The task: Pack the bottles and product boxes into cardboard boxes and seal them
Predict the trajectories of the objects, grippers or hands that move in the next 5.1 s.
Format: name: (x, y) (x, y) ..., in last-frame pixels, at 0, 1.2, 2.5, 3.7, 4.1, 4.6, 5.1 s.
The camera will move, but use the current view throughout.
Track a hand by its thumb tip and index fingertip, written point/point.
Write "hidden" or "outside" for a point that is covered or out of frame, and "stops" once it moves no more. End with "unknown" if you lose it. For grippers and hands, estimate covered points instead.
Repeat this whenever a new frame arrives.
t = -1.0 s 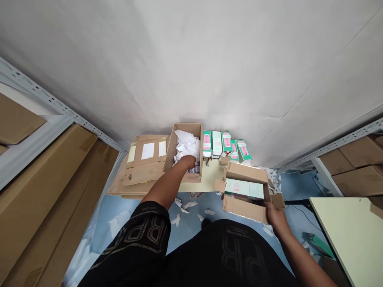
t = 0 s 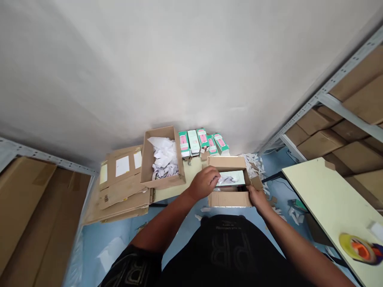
small cardboard shipping box: (230, 183) (327, 193) (334, 184) (336, 185) (331, 185) (331, 185) (326, 180)
wad of crumpled white paper: (224, 180) (283, 185) (283, 185) hidden hidden hidden hidden
blue and orange tape dispenser: (361, 250) (361, 250) (361, 250) (371, 227) (364, 177) (358, 175) (347, 173)
left hand: (217, 176)/(220, 177) (322, 176)/(318, 165) (341, 166)/(343, 165) (341, 173)/(338, 176) (358, 161)/(349, 172) (327, 157)/(326, 161) (313, 169)/(310, 168)
right hand: (248, 185)/(246, 184) (351, 212)/(336, 214) (351, 201)/(351, 199) (382, 233)/outside (368, 187)/(378, 178) (361, 185)/(368, 178) (350, 186)/(356, 177)

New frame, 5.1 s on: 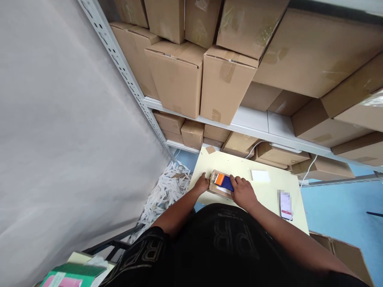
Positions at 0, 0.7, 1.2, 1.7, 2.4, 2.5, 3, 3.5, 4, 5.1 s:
small cardboard shipping box: (220, 187) (229, 186) (231, 186) (229, 185) (227, 185) stops
blue and orange tape dispenser: (224, 182) (243, 186) (253, 195) (255, 197) (259, 200) (259, 200) (254, 201) (259, 207) (273, 209) (262, 216)
left hand: (208, 179)/(207, 176) (220, 193)/(220, 172) (220, 193)/(219, 171) (219, 194)/(214, 170) (211, 188)/(210, 188) (211, 184)/(209, 188) (212, 186)/(212, 185) (258, 190)/(252, 198) (265, 197)/(260, 201) (256, 202)/(254, 207)
right hand: (233, 190)/(230, 176) (251, 194)/(245, 178) (259, 201)/(253, 187) unknown

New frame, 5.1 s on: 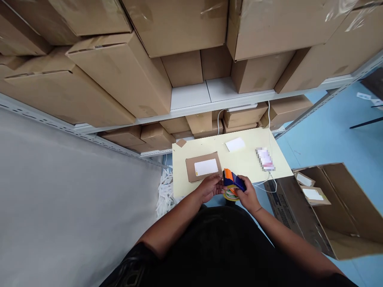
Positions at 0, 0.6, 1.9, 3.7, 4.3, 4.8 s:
blue and orange tape dispenser: (232, 184) (246, 194) (230, 190) (226, 189) (234, 180) (225, 164)
left hand: (223, 174)/(226, 179) (237, 191)/(236, 193) (220, 162)/(221, 159) (218, 184)/(205, 167) (212, 179)/(206, 162) (211, 188)/(207, 170)
right hand: (237, 189)/(237, 177) (251, 198)/(249, 185) (232, 192)/(231, 187) (228, 194)/(227, 187) (237, 185)/(232, 178) (230, 169)/(228, 163)

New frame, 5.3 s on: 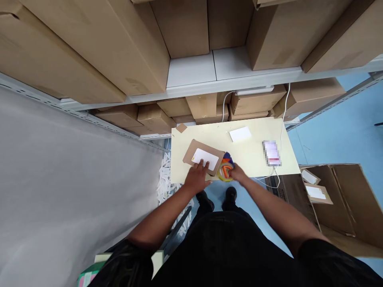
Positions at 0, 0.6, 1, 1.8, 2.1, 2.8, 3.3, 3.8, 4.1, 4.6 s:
blue and orange tape dispenser: (226, 167) (223, 176) (230, 157) (234, 170) (235, 175) (243, 188) (242, 187) (255, 176) (245, 144) (213, 68)
left hand: (212, 181)/(208, 161) (214, 171)/(206, 155) (211, 172)/(207, 154) unknown
right hand: (227, 175)/(226, 168) (226, 183)/(226, 176) (233, 165)/(233, 157) unknown

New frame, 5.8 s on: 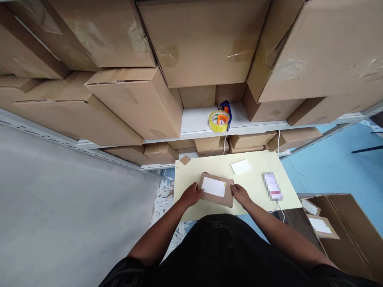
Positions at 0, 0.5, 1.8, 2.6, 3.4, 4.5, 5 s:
white shipping label: (241, 167) (241, 167) (241, 167) (242, 164) (243, 162) (254, 161) (257, 163)
left hand: (202, 187)/(199, 190) (202, 180)/(203, 183) (221, 180)/(221, 181) (237, 170)/(238, 169) (241, 166)/(238, 167) (245, 167)/(247, 159) (249, 165)/(247, 160)
right hand: (230, 185)/(231, 191) (236, 177)/(234, 183) (244, 202)/(243, 205) (258, 198)/(256, 201) (254, 188)/(252, 190) (265, 158)/(266, 163) (272, 162)/(271, 163)

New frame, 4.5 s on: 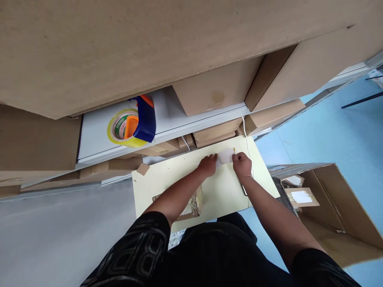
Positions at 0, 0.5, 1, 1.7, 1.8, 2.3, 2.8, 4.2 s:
white shipping label: (226, 156) (225, 162) (195, 199) outside outside outside outside outside
left hand: (215, 166)/(217, 155) (217, 165)/(216, 157) (167, 197)/(181, 195) outside outside outside outside (79, 284)/(84, 284)
right hand: (234, 155)/(236, 160) (237, 166)/(237, 166) (215, 192)/(218, 191) outside/(100, 270) outside/(89, 278) outside outside outside

